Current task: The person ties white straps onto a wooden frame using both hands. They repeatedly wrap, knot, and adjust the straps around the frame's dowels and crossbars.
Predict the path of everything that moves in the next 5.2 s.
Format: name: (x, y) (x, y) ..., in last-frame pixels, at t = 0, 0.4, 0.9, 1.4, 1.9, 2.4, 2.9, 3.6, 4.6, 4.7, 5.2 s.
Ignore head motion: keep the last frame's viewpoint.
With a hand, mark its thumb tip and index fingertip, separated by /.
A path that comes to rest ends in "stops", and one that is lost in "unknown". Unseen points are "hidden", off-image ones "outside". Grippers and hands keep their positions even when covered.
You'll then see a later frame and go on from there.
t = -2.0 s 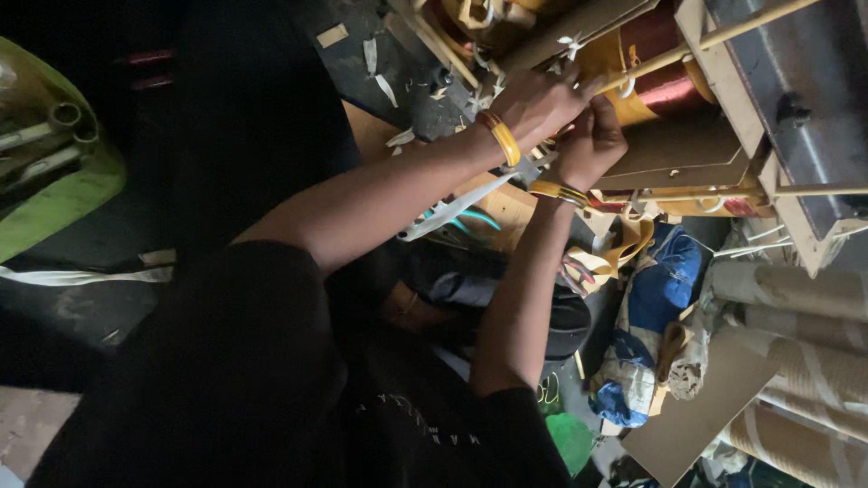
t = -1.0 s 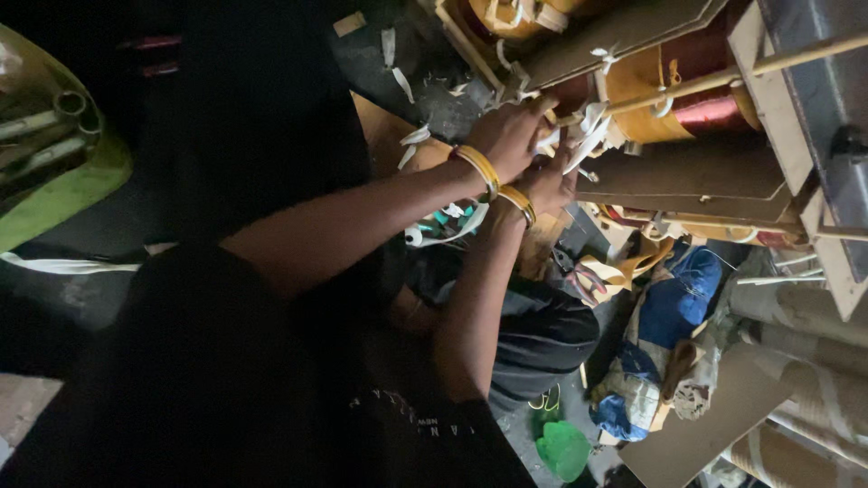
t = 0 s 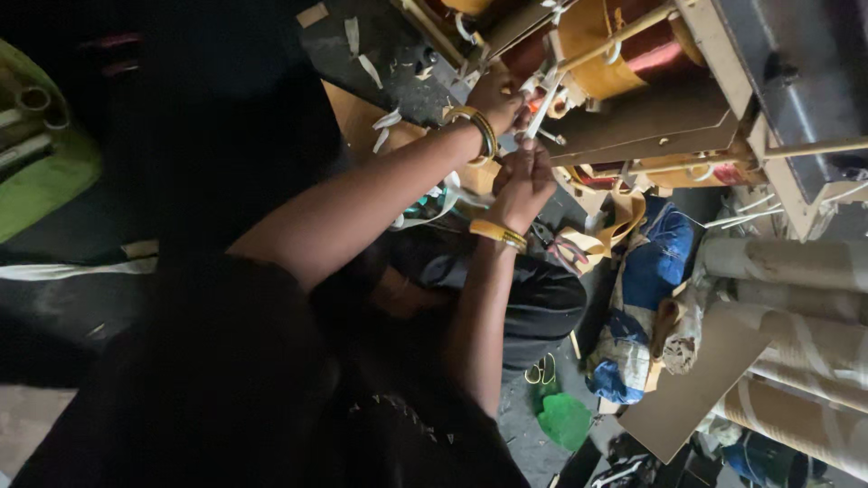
long white cloth strap: (534, 122) (534, 124) (524, 123) (524, 134) (526, 130) (532, 114) (537, 109) (549, 100) (542, 94) (541, 90) (538, 80)
left hand: (537, 76)/(531, 84) (537, 70)/(537, 82) (538, 89)/(548, 105) (543, 82)/(548, 102) (536, 110)/(541, 130) (541, 108)/(547, 118) (524, 97)/(529, 107) (531, 113)/(531, 98) (516, 102)/(512, 96) (516, 101)/(510, 96) (536, 123)/(542, 107)
right hand: (533, 139)/(523, 139) (520, 158)/(508, 165) (509, 146)/(502, 157) (508, 162)/(493, 170) (506, 143)/(517, 141) (525, 132)/(526, 122) (544, 120)/(530, 117) (548, 105)/(537, 117) (543, 95)/(544, 97) (536, 89)/(537, 93) (538, 115)/(536, 91)

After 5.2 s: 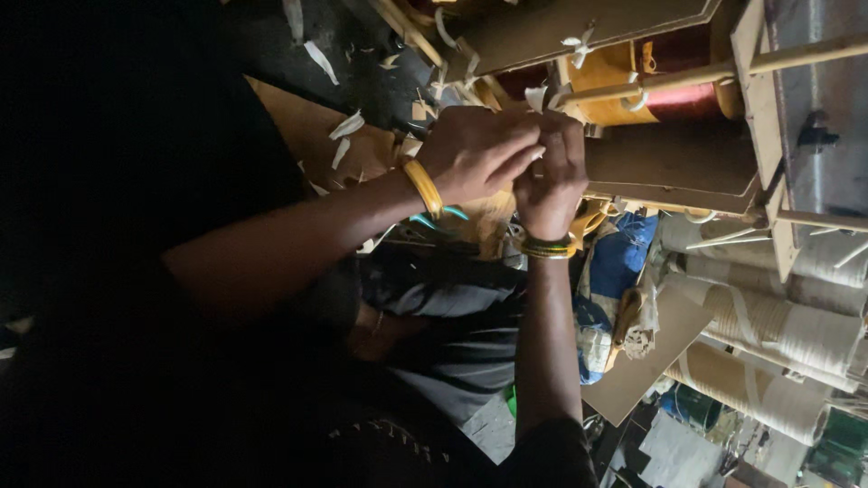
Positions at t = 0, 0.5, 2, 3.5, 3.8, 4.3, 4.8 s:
long white cloth strap: (536, 100) (512, 159) (497, 167) (398, 155) (393, 165) (532, 130) (526, 134)
teal-handled cutters: (434, 217) (434, 217) (434, 217) hidden (517, 229) (544, 163) (542, 162)
left hand: (528, 147)/(537, 130) (514, 110)/(525, 99) (506, 124)/(521, 101) (546, 114)/(541, 124) (528, 122)/(538, 121) (541, 116)/(533, 148) (539, 120)/(535, 151)
right hand: (535, 145)/(536, 120) (540, 135)/(535, 120) (528, 136)/(535, 129) (437, 228)/(448, 208) (502, 218)/(501, 213) (523, 173)/(525, 163) (521, 177)/(518, 164)

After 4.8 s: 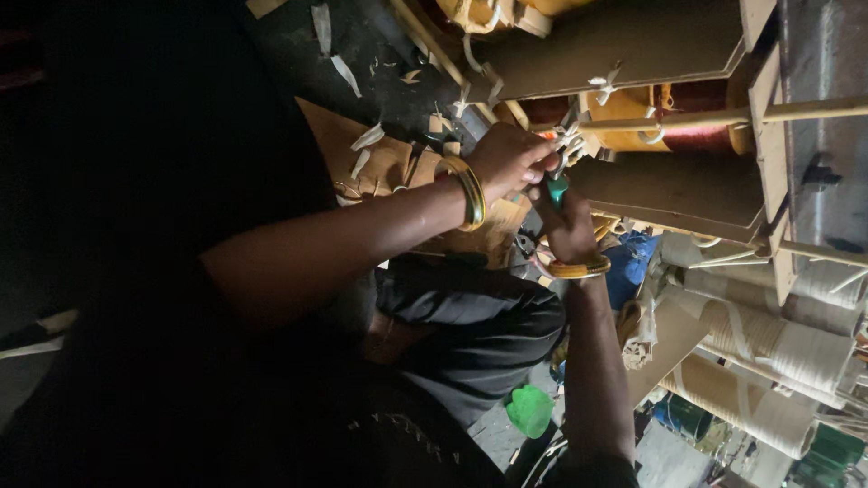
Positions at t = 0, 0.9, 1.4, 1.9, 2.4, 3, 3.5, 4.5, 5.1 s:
long white cloth strap: (542, 155) (532, 174) (583, 175) (489, 262) (569, 241) (493, 219) (734, 121) (721, 151) (643, 160)
teal-handled cutters: (556, 182) (553, 180) (453, 274) stops
left hand: (556, 142)/(551, 171) (552, 150)/(544, 173) (592, 179)/(586, 188) (696, 11)/outside (735, 33)/(740, 11) (621, 120)/(651, 64) (670, 67)/(669, 49) (710, 124)/(695, 132) (689, 101)/(696, 127)
right hand: (534, 194)/(532, 181) (533, 174)/(529, 181) (543, 216)/(544, 183) (851, 144)/(819, 154) (786, 140)/(783, 140) (701, 126)/(691, 124) (693, 118)/(700, 92) (714, 181)/(738, 178) (697, 132)/(691, 117)

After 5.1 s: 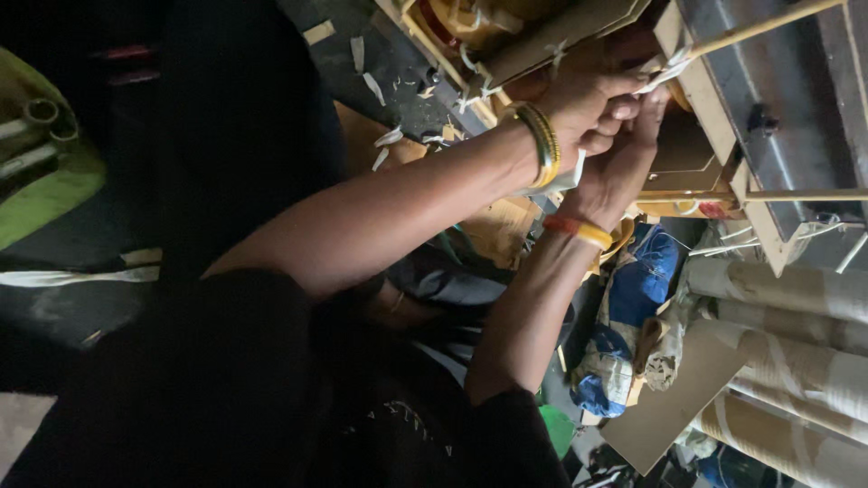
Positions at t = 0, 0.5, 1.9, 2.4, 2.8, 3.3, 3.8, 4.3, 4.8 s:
long white cloth strap: (610, 129) (654, 82) (460, 137) (605, 153) (635, 130) (632, 121) (624, 170) (624, 156) (634, 109)
left hand: (641, 76)/(651, 96) (649, 83)/(643, 92) (641, 89)/(638, 90) (662, 74)/(657, 67) (638, 97)/(637, 92) (659, 109)/(691, 55) (635, 158)/(656, 103) (614, 120)/(645, 83) (680, 71)/(663, 93)
right hand: (651, 99)/(644, 87) (678, 97)/(654, 90) (678, 77)/(664, 81) (653, 95)/(654, 85) (663, 99)/(666, 84) (662, 72)/(678, 78) (717, 101)/(735, 94) (683, 134)/(701, 123) (439, 244)/(459, 214)

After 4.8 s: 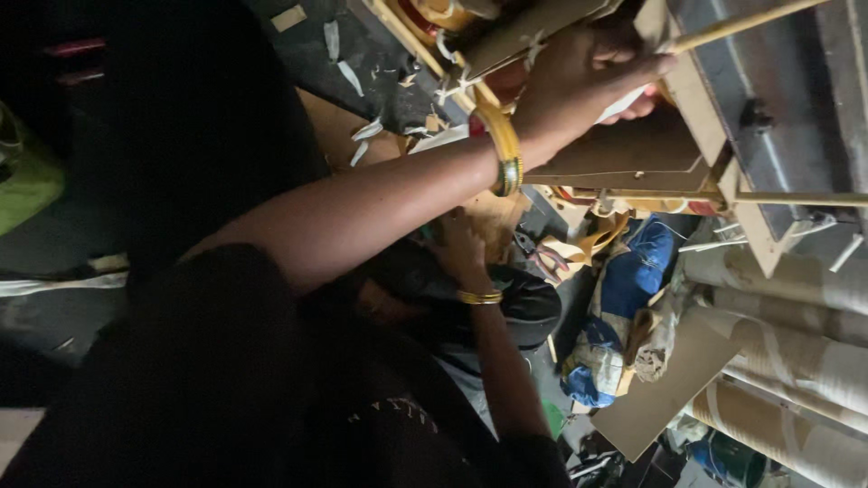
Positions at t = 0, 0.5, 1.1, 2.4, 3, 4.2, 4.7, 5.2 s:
long white cloth strap: (617, 106) (461, 133) (455, 142) (537, 264) (526, 239) (533, 222) (561, 200) (533, 200)
teal-handled cutters: (437, 233) (562, 209) (635, 120) (511, 218) stops
left hand: (666, 65)/(649, 88) (634, 97)/(641, 80) (650, 95)/(648, 80) (602, 224)/(610, 214) (598, 173)/(624, 159) (605, 182)/(623, 160) (607, 156)/(618, 146) (612, 152)/(616, 144)
right hand: (426, 239)/(446, 207) (547, 219)/(540, 212) (604, 151)/(613, 115) (573, 237)/(580, 217) (625, 185)/(628, 178) (620, 197)/(648, 194) (621, 163)/(635, 168) (619, 166)/(629, 166)

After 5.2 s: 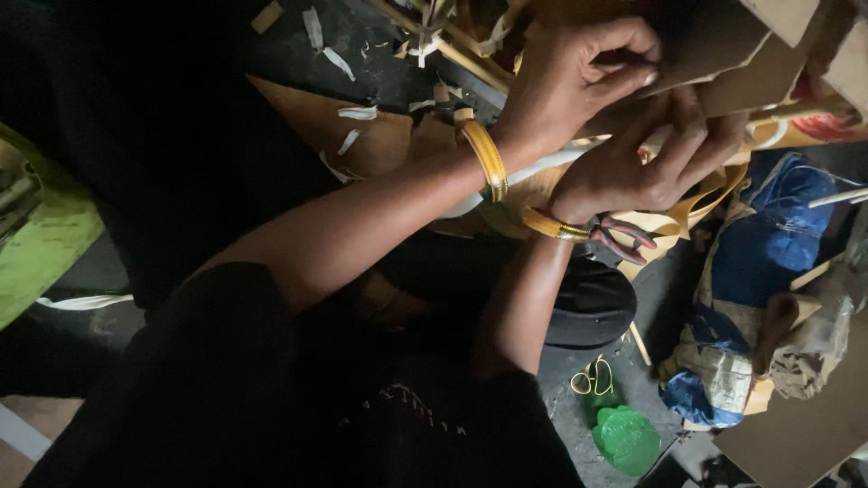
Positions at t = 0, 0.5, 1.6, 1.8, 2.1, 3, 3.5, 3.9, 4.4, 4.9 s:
long white cloth strap: (542, 163) (483, 196) (641, 140) (646, 126) (638, 109) (648, 121) (591, 146) (619, 138) (652, 129) (582, 200)
left hand: (650, 73)/(653, 60) (653, 78)/(655, 64) (611, 154)/(618, 133) (630, 136)/(620, 125) (641, 121)/(623, 113) (627, 118)/(620, 134) (622, 95)/(624, 113) (678, 152)/(677, 157) (596, 148)/(634, 142) (638, 142)/(667, 121)
right hand: (665, 91)/(681, 87) (616, 123)/(678, 91) (634, 161)/(647, 138) (637, 156)/(643, 147) (614, 154)/(596, 123) (648, 161)/(630, 165) (659, 188)/(650, 194) (653, 177)/(662, 154) (684, 158)/(672, 152) (650, 148)/(656, 129)

